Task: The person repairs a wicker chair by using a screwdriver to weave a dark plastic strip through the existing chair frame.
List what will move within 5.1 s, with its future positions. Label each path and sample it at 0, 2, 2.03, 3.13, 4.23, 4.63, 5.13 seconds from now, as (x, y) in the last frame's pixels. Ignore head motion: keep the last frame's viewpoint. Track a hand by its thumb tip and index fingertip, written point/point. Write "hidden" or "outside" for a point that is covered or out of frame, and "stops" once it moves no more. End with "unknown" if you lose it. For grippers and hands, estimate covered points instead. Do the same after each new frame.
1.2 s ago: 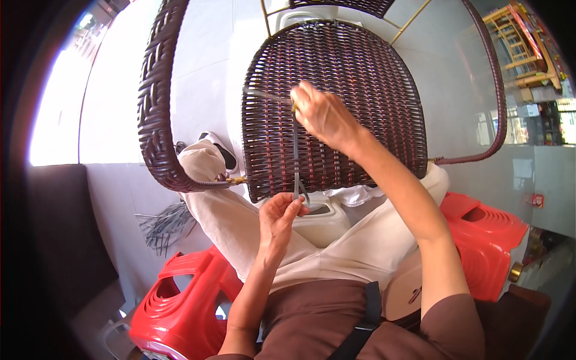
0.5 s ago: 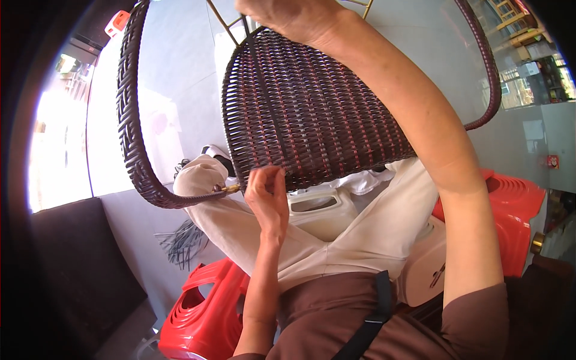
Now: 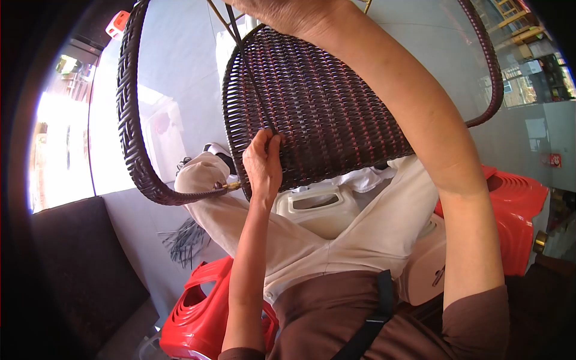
screwdriver with yellow and black handle: hidden (285, 146) (283, 153) (314, 165) (306, 172) stops
dark plastic weaving strip: (251, 76) (268, 203) (266, 203) (309, 210) (307, 209) (304, 207) (303, 208)
left hand: (273, 137)/(271, 144) (185, 228)/(205, 237) (182, 232)/(201, 239) (282, 162)/(292, 169) (281, 164)/(290, 172) (280, 160)/(289, 170) (280, 153)/(288, 169)
right hand: outside (286, 166)/(274, 159) (284, 171)/(275, 165) (325, 182)/(319, 165) (316, 187)/(308, 168) (311, 190)/(308, 170) (309, 189)/(308, 172)

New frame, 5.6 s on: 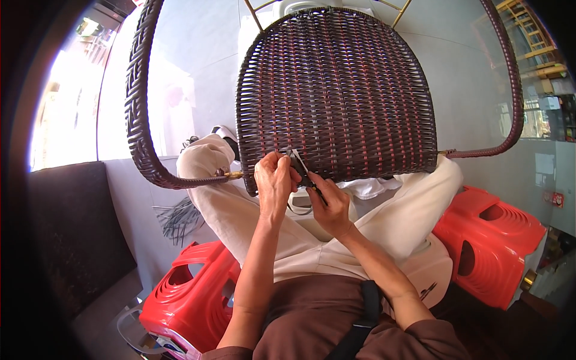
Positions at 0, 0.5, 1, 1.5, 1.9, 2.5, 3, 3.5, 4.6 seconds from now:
screwdriver with yellow and black handle: (309, 174) (316, 172) (314, 169) (310, 170) (311, 170) (312, 169) (310, 170) (310, 170) (315, 160)
dark plastic weaving strip: (300, 214) (308, 213) (308, 216) (304, 215) (304, 214) (304, 212) (302, 212) (304, 213) (313, 206)
right hand: (312, 189)/(311, 172) (320, 187)/(319, 169) (317, 181)/(315, 165) (314, 184)/(313, 169) (316, 185)/(314, 170) (317, 185)/(315, 170) (314, 184)/(313, 167) (315, 183)/(313, 168) (318, 171)/(317, 160)

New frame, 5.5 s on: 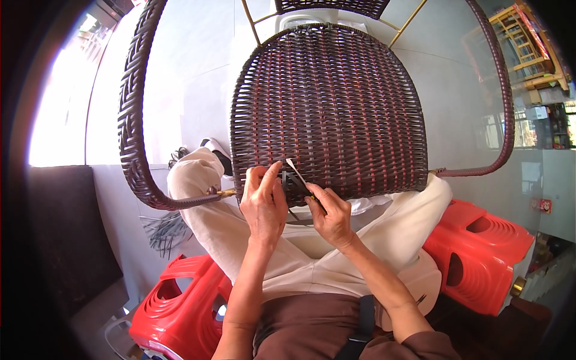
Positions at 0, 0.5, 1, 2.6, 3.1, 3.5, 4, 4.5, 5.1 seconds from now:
screwdriver with yellow and black handle: (305, 184) (306, 184) (308, 186) (307, 185) (305, 185) (310, 187) (298, 148) (285, 153) (290, 118)
dark plastic weaving strip: (295, 217) (297, 220) (295, 218) (296, 220) (297, 221) (300, 230) (303, 231) (303, 230) (284, 181)
left hand: (275, 179)/(277, 165) (277, 184)/(282, 162) (274, 191)/(278, 191) (284, 179)/(291, 185) (284, 176)/(290, 185) (282, 186)/(289, 190) (285, 185)/(291, 189) (288, 185)/(292, 188) (273, 206)/(278, 205)
right hand: (309, 199)/(311, 183) (310, 199)/(310, 183) (309, 197)/(311, 183) (308, 198)/(311, 182) (308, 198)/(310, 183) (315, 201)/(319, 179) (298, 154)/(296, 144) (292, 157)/(291, 151) (296, 129)/(298, 126)

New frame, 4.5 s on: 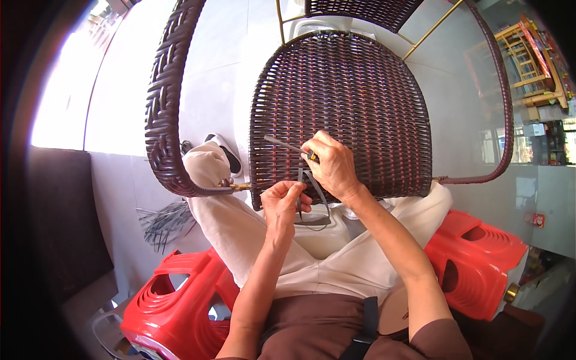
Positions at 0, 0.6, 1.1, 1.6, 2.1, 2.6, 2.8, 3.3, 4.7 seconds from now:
screwdriver with yellow and black handle: (301, 151) (309, 118) (331, 39) (331, 107) (332, 93) (323, 90) (319, 113) (310, 98) (295, 72)
dark plastic weaving strip: (314, 228) (300, 178) (315, 121) (309, 124) (309, 123) (310, 125) (309, 129) (301, 113) (289, 101)
left hand: (302, 183)/(305, 186) (290, 201)/(294, 201) (302, 185)/(304, 185) (302, 184)/(298, 188) (303, 187)/(300, 187) (305, 188)/(301, 189) (305, 189)/(301, 189) (302, 180)/(301, 177) (298, 170)/(295, 172)
right hand: (308, 156)/(308, 150) (314, 129)/(316, 126) (336, 54)/(338, 55) (320, 124)/(321, 129) (317, 102)/(316, 103) (310, 104)/(313, 107) (310, 121)/(312, 121) (297, 108)/(301, 109) (282, 81)/(284, 83)

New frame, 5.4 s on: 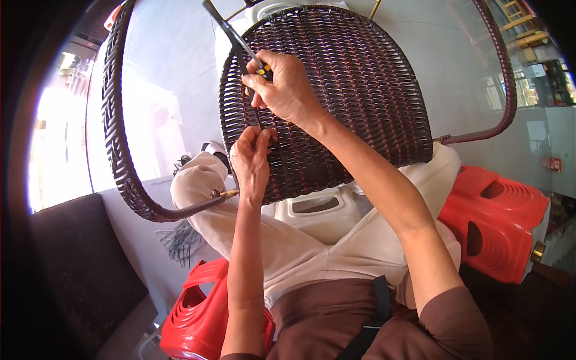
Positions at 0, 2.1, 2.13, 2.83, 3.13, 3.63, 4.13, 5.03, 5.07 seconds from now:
screwdriver with yellow and black handle: (255, 58) (281, 139) (277, 138) (291, 208) (334, 211) (308, 159) (306, 162) stops
dark plastic weaving strip: (252, 95) (281, 194) (279, 195) (282, 177) (290, 210) stops
left hand: (267, 130)/(272, 137) (258, 207)/(270, 210) (257, 211)/(269, 214) (263, 145)/(274, 146) (279, 151)/(289, 157) (278, 151)/(288, 159) stops
right hand: (244, 78)/(247, 80) (282, 153)/(276, 139) (277, 151)/(271, 138) (291, 211)/(288, 204) (327, 223)/(330, 220) (316, 175)/(310, 155) (313, 178)/(308, 159) stops

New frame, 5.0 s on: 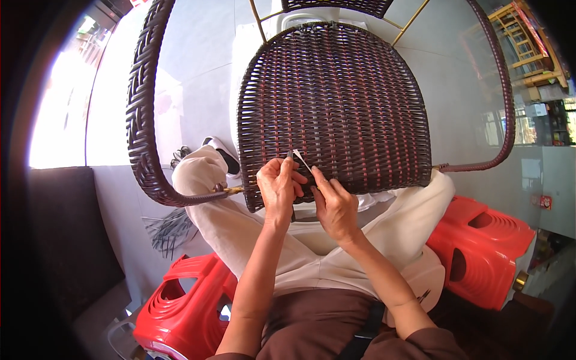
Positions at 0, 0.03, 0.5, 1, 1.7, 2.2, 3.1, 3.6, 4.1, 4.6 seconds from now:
dark plastic weaving strip: (293, 215) (293, 215) (290, 214) (293, 213) (287, 203) (289, 210) (294, 210) (292, 207) (290, 200) (292, 202)

